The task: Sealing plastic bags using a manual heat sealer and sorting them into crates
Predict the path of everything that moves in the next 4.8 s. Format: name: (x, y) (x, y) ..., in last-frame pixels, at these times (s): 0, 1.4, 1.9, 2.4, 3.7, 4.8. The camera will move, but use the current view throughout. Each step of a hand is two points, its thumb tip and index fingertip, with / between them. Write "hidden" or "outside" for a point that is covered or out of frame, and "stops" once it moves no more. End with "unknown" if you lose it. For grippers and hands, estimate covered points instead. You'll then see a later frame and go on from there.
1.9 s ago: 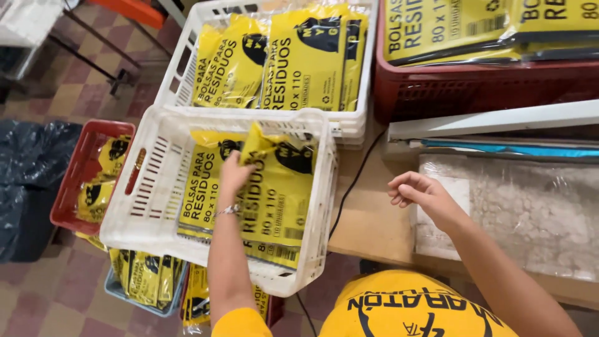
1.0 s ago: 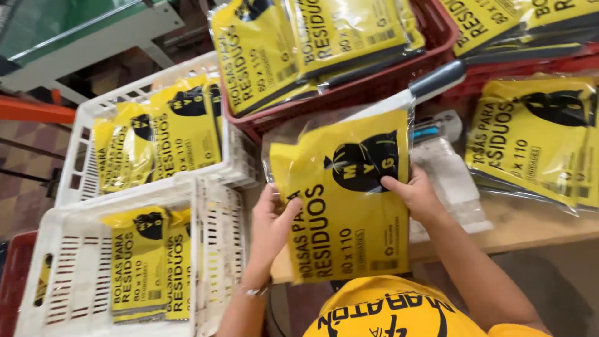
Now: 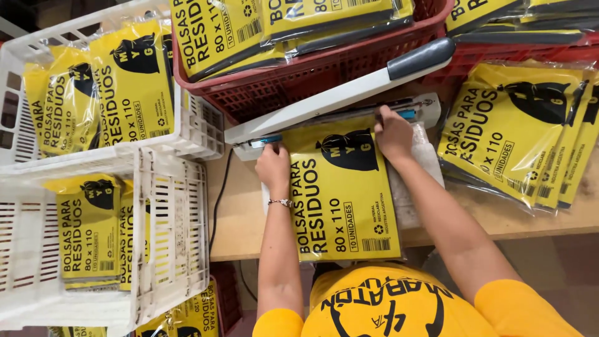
yellow pack of garbage bags: (343, 190) (346, 197) (346, 197) (345, 198) (306, 192) (134, 84)
heat sealer with gray-handled lever: (339, 98) (336, 122) (337, 122) (337, 123) (392, 75) (392, 75)
left hand: (280, 146)/(278, 150) (302, 162)/(289, 166) (307, 167)/(291, 167) (310, 170)/(289, 165) (235, 223)/(223, 216) (135, 219)/(122, 213)
right hand: (377, 124)/(379, 116) (336, 102)/(354, 109) (335, 103)/(353, 109) (335, 104)/(353, 108) (334, 203)/(336, 187) (219, 166)/(213, 157)

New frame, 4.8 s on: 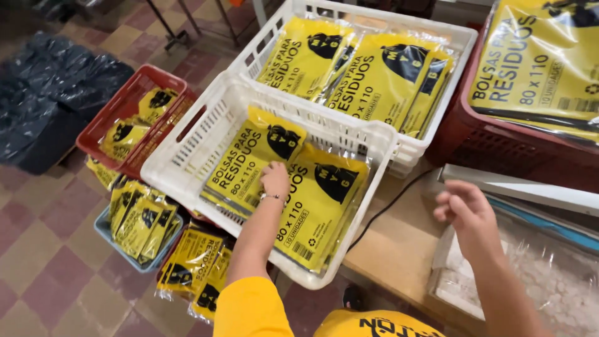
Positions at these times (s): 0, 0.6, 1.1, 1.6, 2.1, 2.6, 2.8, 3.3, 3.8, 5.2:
yellow pack of garbage bags: (316, 208) (283, 167) (303, 184) (365, 108) outside (548, 305) (537, 301) (522, 289) (525, 291) (574, 293)
heat sealer with gray-handled lever: (533, 195) (533, 195) (533, 195) (533, 195) (533, 195) (533, 195) (533, 195) (533, 195) (533, 195) (552, 219)
left hand: (282, 178)/(275, 166) (287, 168)/(289, 155) (275, 168)/(266, 167) (305, 115)/(292, 107) (573, 225)/(570, 203) (490, 221)/(481, 224) (485, 211)/(475, 214) (469, 201)/(460, 201) (469, 202)/(461, 203) (508, 255)/(472, 231)
right hand: (451, 197)/(448, 185) (467, 237)/(463, 233) (460, 235)/(455, 232) (436, 229)/(432, 219) (595, 264)/outside outside (589, 257)/(590, 257) (582, 250)/(582, 247) outside (565, 205)/(567, 216)

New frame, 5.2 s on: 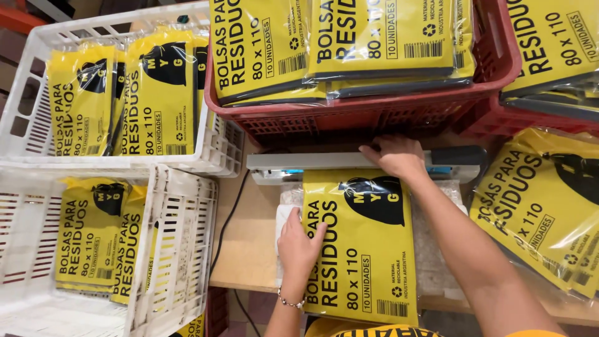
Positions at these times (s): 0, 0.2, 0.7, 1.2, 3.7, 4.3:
yellow pack of garbage bags: (359, 243) (359, 243) (359, 237) (365, 227) (172, 86) (172, 86)
yellow pack of garbage bags: (133, 245) (133, 245) (133, 245) (133, 245) (133, 245) (146, 248)
heat sealer with gray-handled lever: (365, 160) (365, 160) (366, 159) (379, 141) stops
left hand: (324, 221)/(298, 208) (325, 220)/(302, 210) (323, 218)/(305, 209) (321, 226)/(313, 218) (149, 215)/(133, 209) (147, 215)/(135, 213)
right hand: (360, 148)/(377, 151) (360, 148)/(378, 151) (360, 146)/(377, 147) (380, 183)/(379, 160) (5, 82)/(33, 79) (133, 128)/(147, 109)

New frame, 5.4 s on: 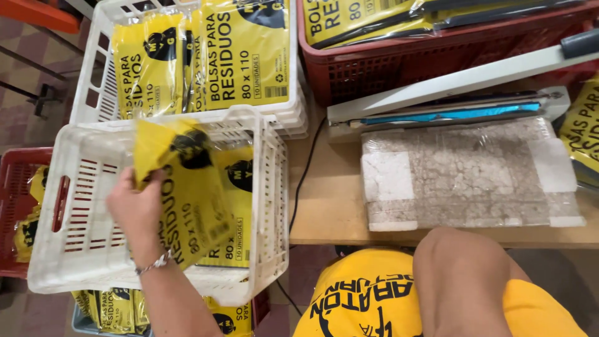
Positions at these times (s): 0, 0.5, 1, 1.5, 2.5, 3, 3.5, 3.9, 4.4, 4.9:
yellow pack of garbage bags: (185, 192) (269, 183) (431, 198) (429, 195) (425, 191) (429, 200) (434, 200) (431, 201) (431, 199) (431, 188)
heat sealer with gray-handled lever: (473, 81) (473, 81) (473, 81) (473, 81) (465, 86) (440, 111) (439, 114) (437, 114) (439, 113) (457, 90)
left hand: (164, 172)/(154, 168) (244, 223)/(230, 241) (391, 182)/(384, 177) (389, 143)/(384, 148) (376, 139)/(371, 144) (378, 140)/(375, 147) (406, 157)/(386, 155) (404, 156)/(386, 155) (412, 163)/(384, 154) (416, 166)/(402, 170)

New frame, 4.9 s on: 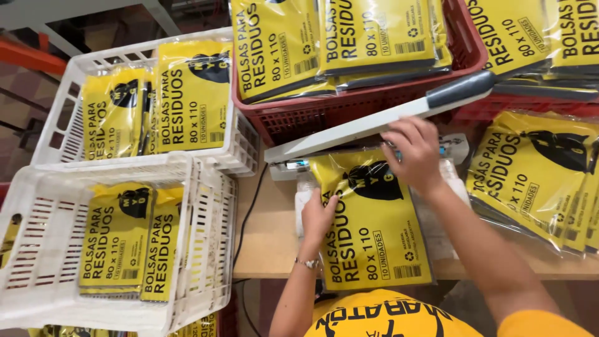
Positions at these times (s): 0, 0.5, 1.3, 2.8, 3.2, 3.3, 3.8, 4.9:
yellow pack of garbage bags: (370, 217) (324, 219) (194, 97) stops
yellow pack of garbage bags: (164, 243) (164, 243) (164, 243) hidden (238, 203) (312, 222) (368, 230) (366, 221)
heat sealer with gray-handled lever: (379, 122) (379, 122) (379, 122) (379, 122) (379, 122) (379, 122) (379, 122) (374, 133)
left hand: (340, 198)/(331, 201) (278, 234)/(267, 226) outside/(119, 336) unknown
right hand: (381, 142)/(383, 135) (352, 227)/(353, 209) (207, 152)/(208, 137) (326, 230)/(323, 224) (340, 220)/(337, 175) (372, 214)/(371, 189) (412, 172)/(412, 170) (368, 115)/(377, 114)

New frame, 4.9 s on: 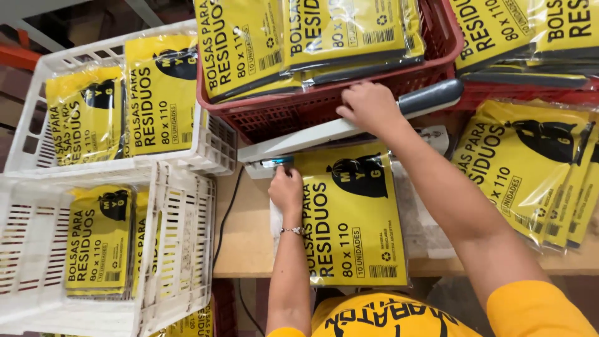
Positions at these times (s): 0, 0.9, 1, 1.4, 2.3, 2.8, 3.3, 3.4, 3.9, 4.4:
yellow pack of garbage bags: (351, 213) (354, 225) (355, 226) (352, 228) (349, 213) (306, 221) (199, 96) (173, 87) (158, 94) (158, 94)
heat sealer with gray-handled lever: (351, 124) (352, 149) (352, 149) (353, 150) (357, 126) (369, 119) stops
left hand: (291, 170)/(289, 172) (311, 268)/(303, 276) (314, 283)/(305, 285) (304, 294)/(299, 292) (311, 203)/(300, 198) (257, 239)/(250, 237) (88, 273)/(86, 264) (99, 250)/(97, 248) (152, 224)/(145, 228) (155, 228)/(145, 224)
right hand: (340, 108)/(350, 106) (343, 129)/(362, 131) (343, 128)/(362, 132) (343, 128)/(362, 132) (352, 123)/(351, 117) (328, 232)/(337, 209) (196, 106)/(201, 101) (168, 68)/(171, 71) (264, 176)/(260, 168) (299, 209)/(294, 206)

